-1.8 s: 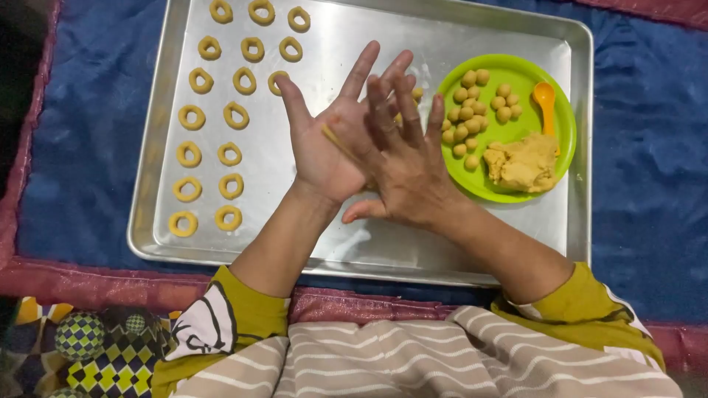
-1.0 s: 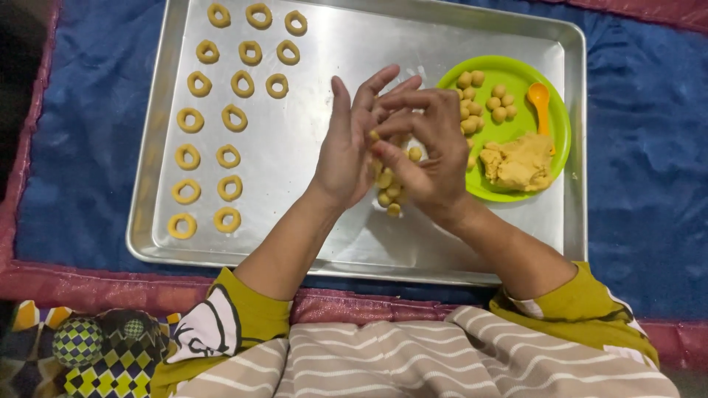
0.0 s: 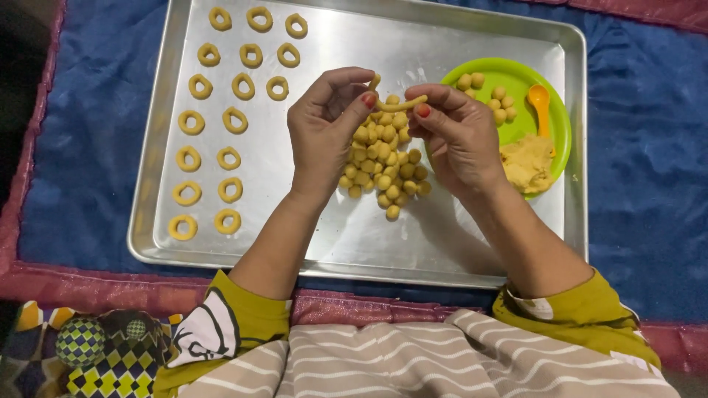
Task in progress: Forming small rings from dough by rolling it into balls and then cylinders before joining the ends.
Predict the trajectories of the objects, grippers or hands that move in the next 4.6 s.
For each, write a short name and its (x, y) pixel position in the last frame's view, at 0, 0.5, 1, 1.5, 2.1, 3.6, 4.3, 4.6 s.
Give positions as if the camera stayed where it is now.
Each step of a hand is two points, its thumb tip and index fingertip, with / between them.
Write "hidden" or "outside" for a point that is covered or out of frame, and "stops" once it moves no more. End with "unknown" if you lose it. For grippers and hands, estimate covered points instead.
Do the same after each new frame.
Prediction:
left hand: (377, 94)/(371, 75) (383, 113)/(396, 92) (384, 118)/(401, 96) (391, 120)/(397, 95) (394, 131)/(399, 123) (403, 130)/(396, 123) stops
right hand: (415, 109)/(411, 93) (408, 105)/(413, 92) (398, 110)/(402, 99) (403, 106)/(406, 101) stops

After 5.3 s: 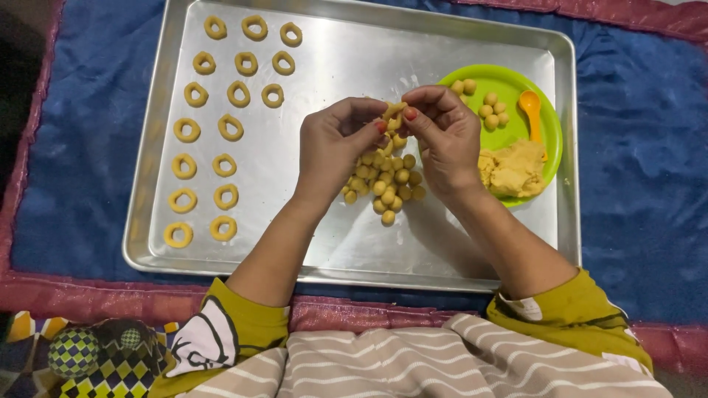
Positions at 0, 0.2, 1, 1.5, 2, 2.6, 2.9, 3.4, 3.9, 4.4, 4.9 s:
yellow dough piece: (394, 113) (391, 111) (369, 144) (353, 166) (353, 166) (352, 166) (359, 149) (353, 156) (358, 148) (363, 141) (354, 146)
left hand: (383, 128)/(384, 111) (381, 123)/(383, 105) (321, 92)/(381, 82) (312, 93)/(398, 84) (326, 93)/(403, 86) (308, 93)/(387, 77) (300, 94)/(378, 75) (303, 93)/(390, 81) (268, 92)/(374, 61) (274, 96)/(381, 65) (270, 94)/(369, 63)
right hand: (404, 106)/(407, 97) (388, 121)/(395, 101) (353, 169)/(341, 143) (358, 164)/(356, 159) (360, 173)/(359, 166) (358, 171)/(354, 149) (366, 155)/(357, 136) (358, 163)/(364, 158) (348, 230)/(334, 135) (349, 198)/(359, 100) (334, 263)/(316, 169)

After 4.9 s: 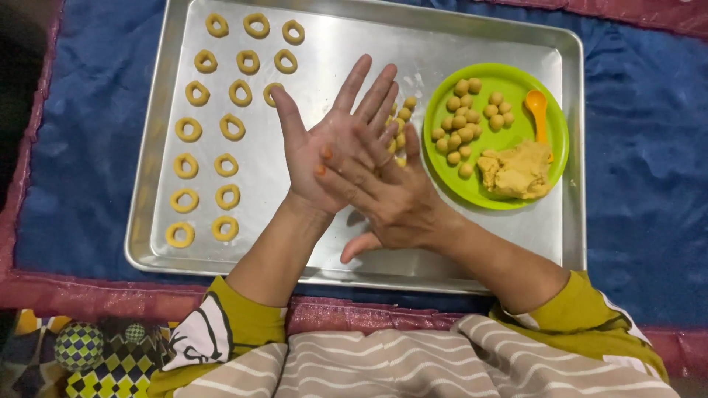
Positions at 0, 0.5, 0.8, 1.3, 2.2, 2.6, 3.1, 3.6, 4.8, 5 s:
yellow dough piece: (353, 145) (345, 150) (340, 153) hidden hidden hidden (350, 152) hidden (314, 154) (358, 155)
right hand: (334, 262)/(315, 169) (334, 241)/(314, 157) (332, 222)/(330, 126) (338, 237)/(322, 143) (331, 257)/(311, 170) (337, 257)/(312, 167) (339, 215)/(342, 114) (329, 243)/(311, 153) (329, 245)/(310, 161) (362, 189)/(359, 99)

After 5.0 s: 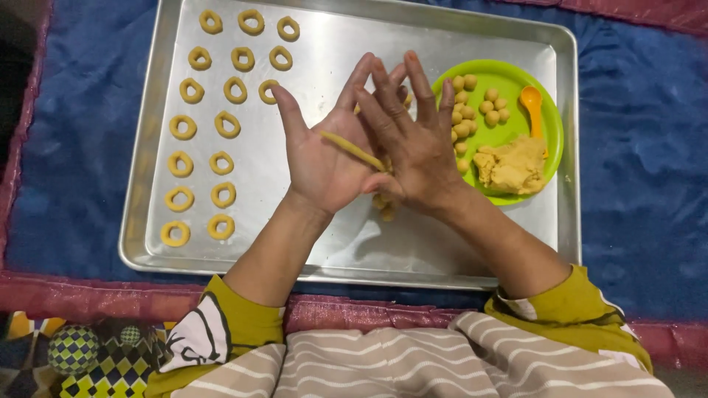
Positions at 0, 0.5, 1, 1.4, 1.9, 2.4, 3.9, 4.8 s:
yellow dough piece: (354, 151) (400, 110) (373, 111) (385, 108) (386, 108) (383, 114) (265, 119) (265, 119)
left hand: (269, 90)/(376, 56) (388, 118)/(401, 121) (362, 98)/(354, 85) (367, 101)/(361, 86) (378, 115)/(374, 103) (380, 119)/(384, 108) (242, 146)/(218, 109) (316, 65)/(372, 39)
right hand: (358, 185)/(354, 95) (391, 113)/(390, 101) (382, 134)/(394, 102) (402, 105)/(396, 88) (390, 109)/(397, 94) (382, 112)/(390, 100) (292, 87)/(273, 86) (345, 135)/(352, 126)

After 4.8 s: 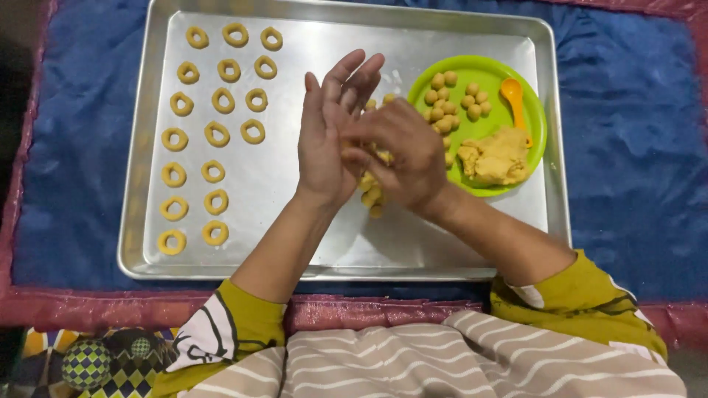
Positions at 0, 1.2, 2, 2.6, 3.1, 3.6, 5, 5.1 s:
left hand: (307, 82)/(361, 55) (275, 99)/(362, 56) (295, 87)/(382, 64) (287, 95)/(355, 64) (283, 95)/(371, 65) (282, 96)/(370, 64) (286, 97)/(374, 67) (281, 95)/(366, 64)
right hand: (339, 149)/(345, 139) (334, 201)/(357, 104) (342, 200)/(354, 105) (321, 228)/(328, 143) (336, 221)/(342, 125) (335, 202)/(348, 112) (341, 217)/(346, 127) (332, 245)/(323, 155)

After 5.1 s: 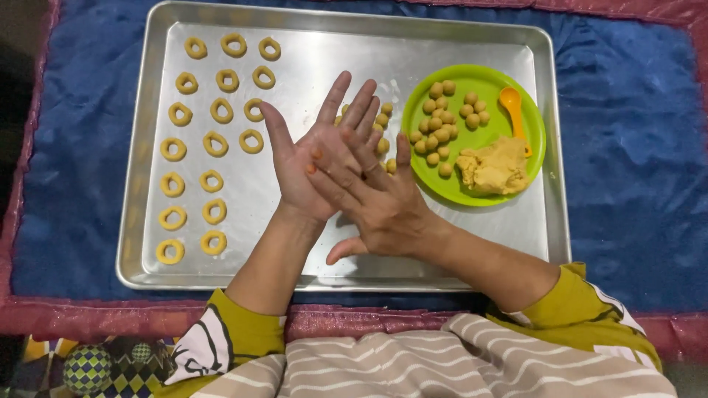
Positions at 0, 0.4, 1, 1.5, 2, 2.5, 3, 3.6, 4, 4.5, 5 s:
left hand: (258, 109)/(348, 74) (260, 107)/(356, 75) (262, 109)/(359, 74) (259, 111)/(355, 78) (259, 113)/(355, 77) (256, 115)/(349, 76) (259, 114)/(352, 77) (257, 110)/(357, 74) (265, 108)/(370, 80) (261, 112)/(354, 74) (262, 112)/(358, 76)
right hand: (318, 259)/(306, 168) (322, 218)/(326, 127) (345, 239)/(319, 148) (328, 257)/(312, 171) (325, 228)/(325, 132) (321, 238)/(313, 151) (323, 256)/(305, 173) (329, 232)/(325, 132) (337, 225)/(335, 124) (324, 241)/(307, 156) (334, 242)/(315, 148)

